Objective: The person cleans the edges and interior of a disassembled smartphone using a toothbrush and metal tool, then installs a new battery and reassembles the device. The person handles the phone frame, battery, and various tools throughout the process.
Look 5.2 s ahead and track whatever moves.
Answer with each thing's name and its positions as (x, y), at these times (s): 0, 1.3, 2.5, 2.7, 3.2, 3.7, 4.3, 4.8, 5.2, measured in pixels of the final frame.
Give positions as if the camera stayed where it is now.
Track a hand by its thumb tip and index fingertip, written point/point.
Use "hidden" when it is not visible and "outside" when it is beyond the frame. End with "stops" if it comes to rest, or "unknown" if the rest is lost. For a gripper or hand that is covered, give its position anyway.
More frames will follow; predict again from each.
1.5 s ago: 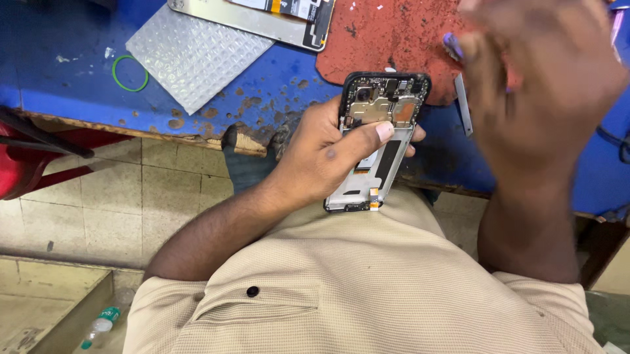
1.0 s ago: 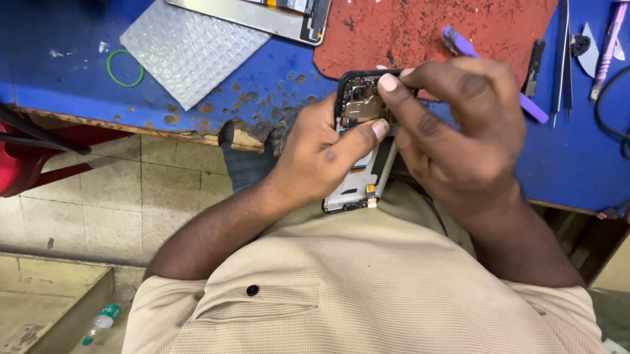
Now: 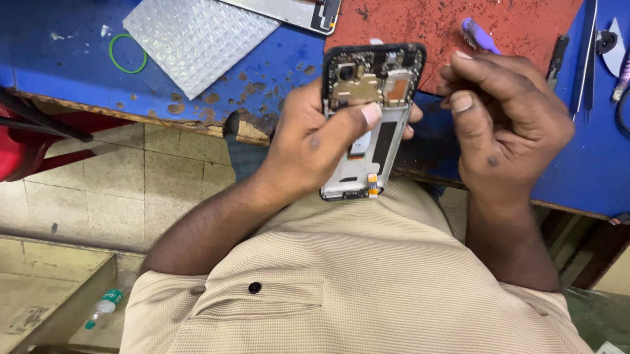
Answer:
disassembled smartphone: (366, 126) (358, 80) (364, 77) (363, 78) (364, 89) (362, 92) (355, 93) (353, 93) (333, 68)
left hand: (369, 110)/(399, 89) (369, 118)/(367, 51) (360, 86)/(365, 56) (360, 84)/(365, 54) (342, 78)/(373, 54) (319, 81)/(355, 97) (323, 89)/(361, 72) (321, 89)/(359, 72) (276, 70)/(346, 32)
right hand: (458, 88)/(462, 62) (385, 165)/(405, 79) (385, 172)/(408, 88) (385, 175)/(408, 93) (394, 134)/(387, 112) (388, 134)/(367, 92) (383, 122)/(366, 78) (372, 125)/(355, 85) (404, 115)/(438, 38)

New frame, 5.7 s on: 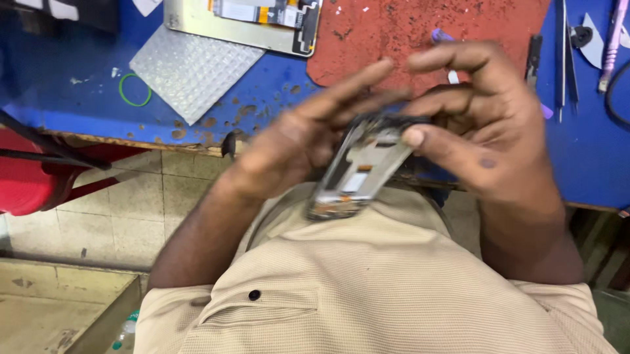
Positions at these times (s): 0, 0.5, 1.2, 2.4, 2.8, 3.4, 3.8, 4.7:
disassembled smartphone: (364, 165) (364, 158) (357, 164) (365, 166) (365, 172) (359, 163) (360, 169) (375, 230)
left hand: (292, 130)/(363, 80) (351, 134)/(370, 94) (351, 125)/(366, 96) (369, 142)/(374, 79) (375, 140)/(375, 78) (351, 137)/(367, 85) (354, 135)/(358, 126) (353, 238)/(356, 214)
right hand: (413, 127)/(434, 55) (394, 114)/(415, 74) (366, 125)/(363, 119) (382, 128)/(378, 121) (381, 125)/(377, 118) (410, 128)/(424, 78) (387, 141)/(389, 110) (381, 235)/(383, 208)

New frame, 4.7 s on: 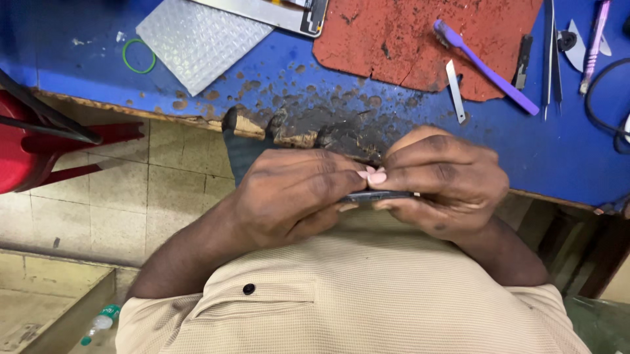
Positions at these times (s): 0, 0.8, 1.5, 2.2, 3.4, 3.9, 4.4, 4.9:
disassembled smartphone: (376, 196) (337, 181) (311, 214) (305, 200) (315, 196) (303, 203) (310, 200) (312, 195)
metal tweezers: (551, 54) (551, 54) (491, 108) (401, 191) (377, 240) (390, 212) (401, 193) (388, 213)
left hand: (354, 205)/(359, 177) (340, 183)/(358, 135) (324, 214)/(332, 191) (316, 203)/(328, 174) (325, 202)/(336, 168) (322, 203)/(333, 175) (327, 199)/(336, 172) (327, 197)/(340, 164)
right hand: (380, 203)/(385, 174) (408, 156)/(412, 133) unknown

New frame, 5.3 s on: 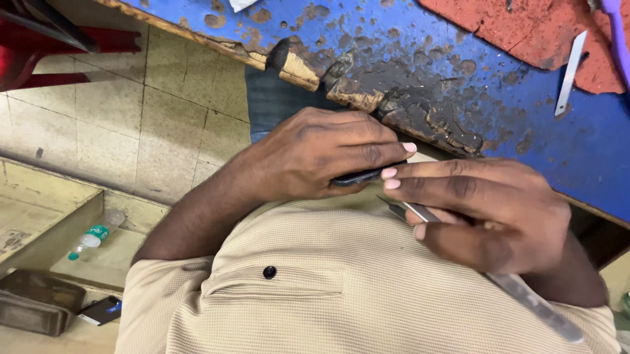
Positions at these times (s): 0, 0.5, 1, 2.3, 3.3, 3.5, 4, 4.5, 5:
disassembled smartphone: (364, 176) (367, 178) (365, 182) (369, 184) (366, 184) (364, 180) (376, 180) (445, 253) (503, 77)
metal tweezers: (482, 267) (513, 238) (516, 219) (521, 255) (517, 240) (500, 258) (570, 212) outside outside
left hand: (375, 183)/(409, 147) (380, 181)/(415, 150) (383, 184)/(418, 156) (388, 191)/(422, 160) (387, 191)/(417, 161) (382, 189)/(416, 160) (388, 191)/(436, 166) outside (552, 24)/outside
right hand: (404, 216)/(414, 203) (438, 233)/(453, 214) (460, 226)/(474, 210) (449, 239)/(463, 218) (442, 232)/(454, 214) (427, 235)/(436, 225) (559, 223)/(558, 197) outside outside

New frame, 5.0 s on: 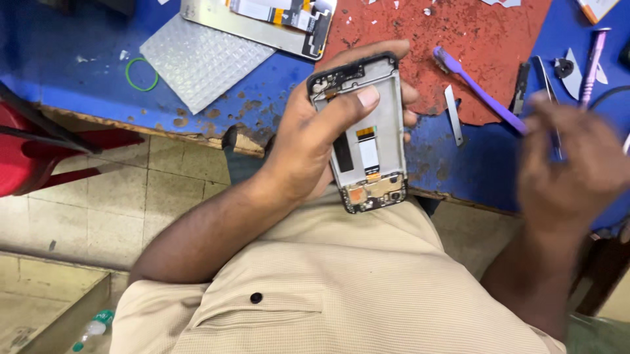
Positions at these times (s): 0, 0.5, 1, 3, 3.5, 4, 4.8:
disassembled smartphone: (361, 133) (393, 110) (399, 113) (297, 121) (284, 122) (286, 116) (326, 99)
phone battery with orange pull tab: (597, 8) hidden hidden hidden hidden hidden (354, 119)
left hand: (368, 101)/(394, 58) (325, 94)/(339, 64) (329, 146)/(336, 105) (273, 107)/(300, 77) (264, 110)/(290, 81) (263, 103)/(292, 68) (244, 86)/(295, 42)
right hand: (530, 128)/(536, 107) (420, 148)/(450, 101) (457, 107)/(493, 55) unknown

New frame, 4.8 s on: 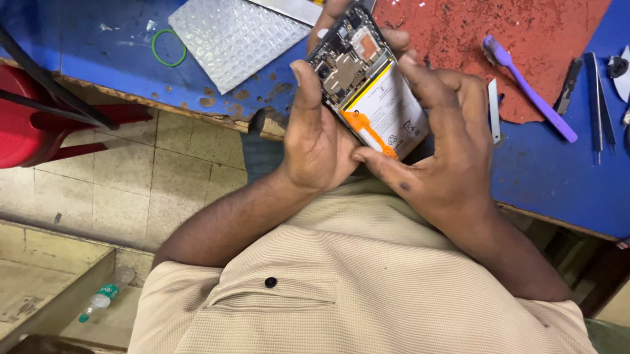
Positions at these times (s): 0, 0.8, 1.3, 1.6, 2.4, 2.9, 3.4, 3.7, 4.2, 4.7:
disassembled smartphone: (370, 88) (348, 89) (353, 92) (361, 97) (380, 120) (374, 112) (358, 108) (361, 110) stops
phone battery with orange pull tab: (387, 111) (369, 113) (374, 117) (382, 124) (387, 159) (391, 144) (373, 140) (377, 141) (379, 140) (380, 137)
left hand: (287, 69)/(340, 24) (359, 112)/(345, 16) (367, 113)/(377, 30) (378, 102)/(390, 24) (389, 133)/(410, 94) (385, 121)/(395, 56) (364, 112)/(378, 43) (368, 113)/(379, 43) (371, 112)/(384, 43) (373, 108)/(383, 40)
right hand: (355, 155)/(409, 71) (376, 154)/(403, 94) (399, 138)/(412, 81) (407, 142)/(445, 76) (406, 137)/(409, 110) (520, 116)/(522, 106) unknown

